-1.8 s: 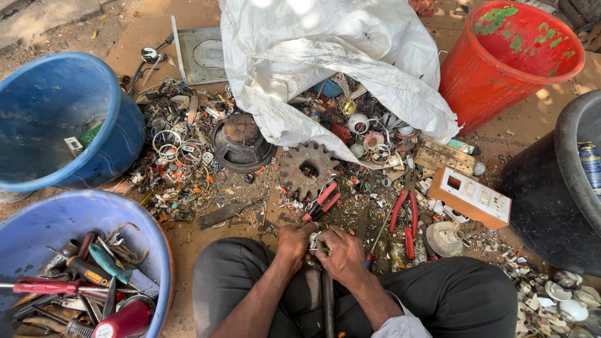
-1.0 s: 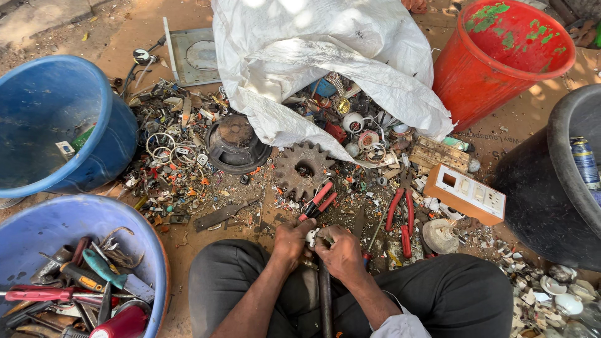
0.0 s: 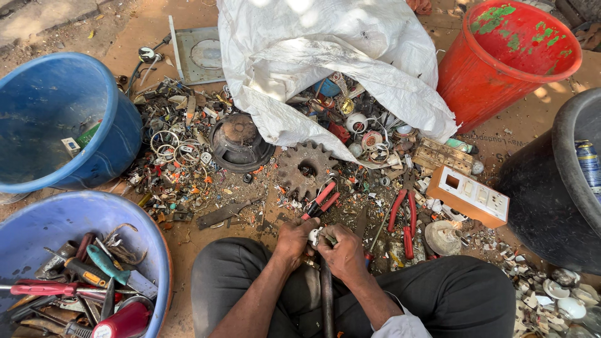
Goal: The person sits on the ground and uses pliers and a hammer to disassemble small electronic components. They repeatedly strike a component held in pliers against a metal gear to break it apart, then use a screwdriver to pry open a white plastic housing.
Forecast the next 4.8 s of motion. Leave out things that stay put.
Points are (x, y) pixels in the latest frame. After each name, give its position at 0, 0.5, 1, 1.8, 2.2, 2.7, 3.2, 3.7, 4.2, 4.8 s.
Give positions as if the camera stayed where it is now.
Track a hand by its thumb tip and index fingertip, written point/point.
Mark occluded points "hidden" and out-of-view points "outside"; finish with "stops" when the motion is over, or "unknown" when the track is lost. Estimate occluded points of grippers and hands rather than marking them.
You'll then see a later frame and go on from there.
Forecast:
small white plastic housing: (315, 237) (315, 236) (312, 235) (314, 232) (307, 217) (307, 219) (306, 221) stops
thin green screwdriver: (328, 239) (328, 242) (329, 241) (325, 245) (321, 237) (318, 238) (319, 239) (316, 243) stops
left hand: (317, 219)/(317, 228) (317, 219)/(317, 228) (314, 216)/(310, 222) (310, 213)/(314, 218) (296, 205)/(304, 208) (298, 205)/(303, 210) (302, 205)/(303, 215) (303, 206)/(303, 216) (302, 206)/(306, 221) (299, 210)/(304, 224)
right hand: (321, 239)/(324, 235) (321, 242)/(323, 236) (321, 240)/(320, 233) (312, 244)/(320, 227) (323, 250)/(316, 238) (322, 248)/(315, 235) (321, 249)/(316, 236) (318, 252)/(314, 241) (318, 253)/(313, 237) (313, 251)/(309, 237)

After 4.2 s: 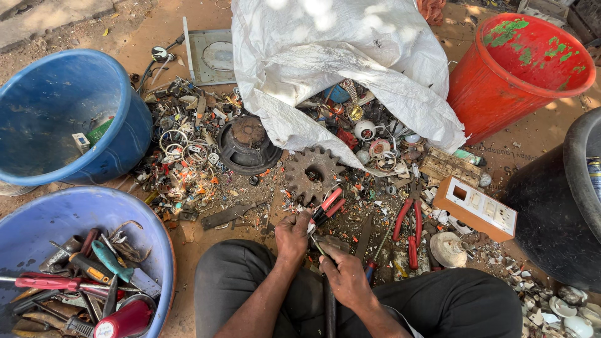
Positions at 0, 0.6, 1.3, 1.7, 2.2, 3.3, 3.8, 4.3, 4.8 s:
left hand: (308, 211)/(311, 225) (305, 214)/(309, 229) (297, 211)/(301, 230) (298, 212)/(299, 231) (298, 212)/(299, 231) (300, 212)/(300, 234) (300, 211)/(299, 234) (301, 212)/(300, 233) (302, 212)/(307, 228)
right hand: (322, 258)/(318, 242) (318, 257)/(313, 242) (317, 252)/(309, 247) (311, 256)/(309, 239) (319, 252)/(322, 238) (326, 249)/(333, 243) (323, 251)/(333, 244) (327, 253)/(334, 237) (326, 251)/(333, 237)

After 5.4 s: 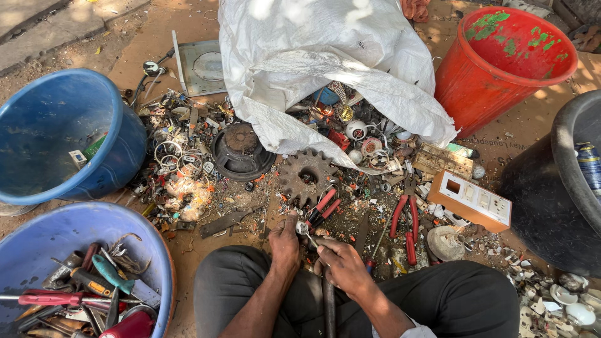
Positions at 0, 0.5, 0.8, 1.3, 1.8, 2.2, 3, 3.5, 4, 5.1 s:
small white plastic housing: (302, 227) (303, 228) (303, 228) (304, 228) (305, 229) (306, 230) (326, 236) (336, 223) hidden hidden
thin green screwdriver: (317, 247) (323, 254) (323, 255) (324, 255) (324, 248) (326, 244) (340, 244) (348, 244) hidden (340, 277)
small metal contact piece: hidden hidden hidden hidden hidden hidden hidden hidden (289, 220) (326, 267)
left hand: (294, 213)/(300, 226) (295, 213)/(302, 226) (295, 213)/(302, 226) (295, 213)/(302, 229) (300, 214)/(305, 232) (299, 215)/(304, 227) (316, 229)/(322, 228) (285, 212)/(294, 211) (286, 219)/(295, 206) (321, 257)/(327, 257)
right hand: (320, 249)/(313, 242) (322, 247)/(313, 243) (322, 247)/(312, 244) (322, 248)/(312, 249) (322, 255)/(326, 239) (326, 250)/(333, 235) (335, 235)/(332, 231) (349, 224)/(341, 223) (419, 296)/(414, 285) (332, 275)/(335, 270)

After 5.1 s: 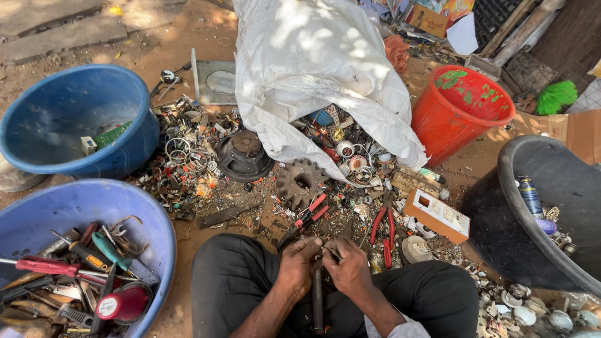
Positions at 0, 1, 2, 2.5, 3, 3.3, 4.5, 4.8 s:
thin green screwdriver: (333, 255) hidden hidden hidden (341, 232) (344, 235) (329, 255) (331, 256)
left hand: (316, 241)/(321, 242) (315, 234)/(317, 238) (306, 228)/(309, 229) (305, 228)/(308, 226) (317, 234)/(321, 233) (318, 235)/(321, 234) (308, 230)/(313, 226) (308, 230)/(314, 226)
right hand: (327, 253)/(329, 249) (323, 243)/(321, 242) (327, 238)/(326, 233) (316, 249)/(318, 244) (325, 238)/(322, 238) (326, 238)/(325, 240) (326, 246)/(316, 244) (328, 244)/(319, 244)

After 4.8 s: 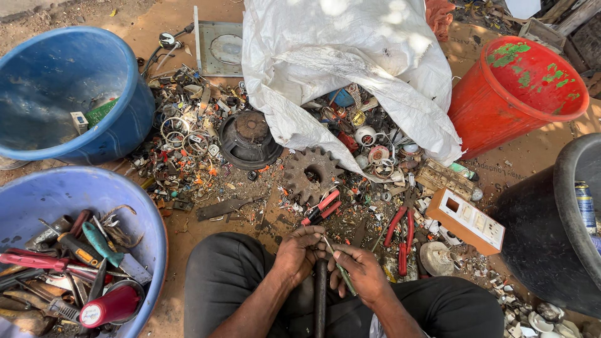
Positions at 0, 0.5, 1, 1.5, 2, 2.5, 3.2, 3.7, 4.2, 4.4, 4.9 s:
thin green screwdriver: (340, 266) (341, 266) (343, 267) (345, 271) (344, 269) (345, 269) (347, 267) (319, 259) (329, 252) (333, 249) (343, 242)
small metal contact piece: (321, 246) (322, 245) (322, 240) hidden hidden hidden (326, 242) (302, 225) hidden hidden hidden
left hand: (316, 234)/(322, 230) (318, 234)/(323, 230) (320, 235)/(325, 232) (321, 239)/(326, 236) (321, 240)/(328, 237) (320, 240)/(327, 237) (323, 235)/(328, 233) (299, 221)/(302, 216) (315, 227)/(317, 223) (313, 227)/(316, 222) (323, 234)/(328, 236)
right hand: (337, 254)/(327, 250) (339, 252)/(328, 252) (342, 251)/(326, 249) (340, 254)/(328, 254) (340, 253)/(327, 254) (340, 253)/(328, 256) (346, 252)/(332, 252) (322, 264)/(322, 252) (314, 242)/(318, 236) (322, 242)/(320, 238) (330, 243)/(327, 245)

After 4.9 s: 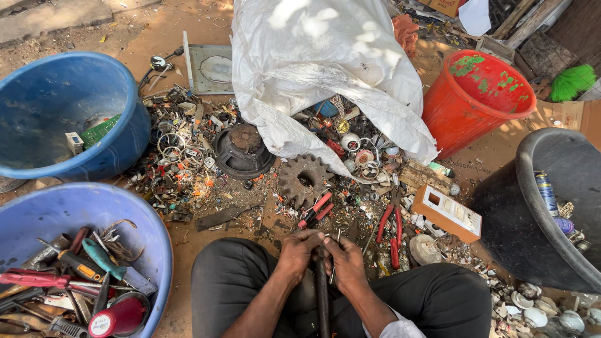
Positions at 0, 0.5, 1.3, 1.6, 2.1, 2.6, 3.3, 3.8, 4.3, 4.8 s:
pliers with red and black handles: (316, 212) (316, 212) (345, 230) (311, 241) (311, 243) (306, 237) (308, 240) (322, 235) (321, 218) (341, 210)
small metal contact piece: hidden (297, 222) hidden hidden (291, 202) (289, 201) hidden hidden hidden hidden
left hand: (319, 232)/(323, 234) (291, 215)/(296, 211) (273, 206)/(278, 205) (280, 206)/(288, 204) (282, 204)/(290, 200) (281, 204)/(292, 204) (275, 207)/(287, 205) (288, 212)/(293, 200) (304, 223)/(310, 214) (319, 225)/(324, 224)
right hand: (326, 240)/(323, 243) (333, 231)/(329, 217) (347, 240)/(338, 228) (318, 262)/(307, 239) (314, 270)/(306, 250) (310, 270)/(308, 255) (315, 272)/(308, 251) (316, 259)/(316, 244) (316, 236)/(320, 227) (328, 228)/(326, 228)

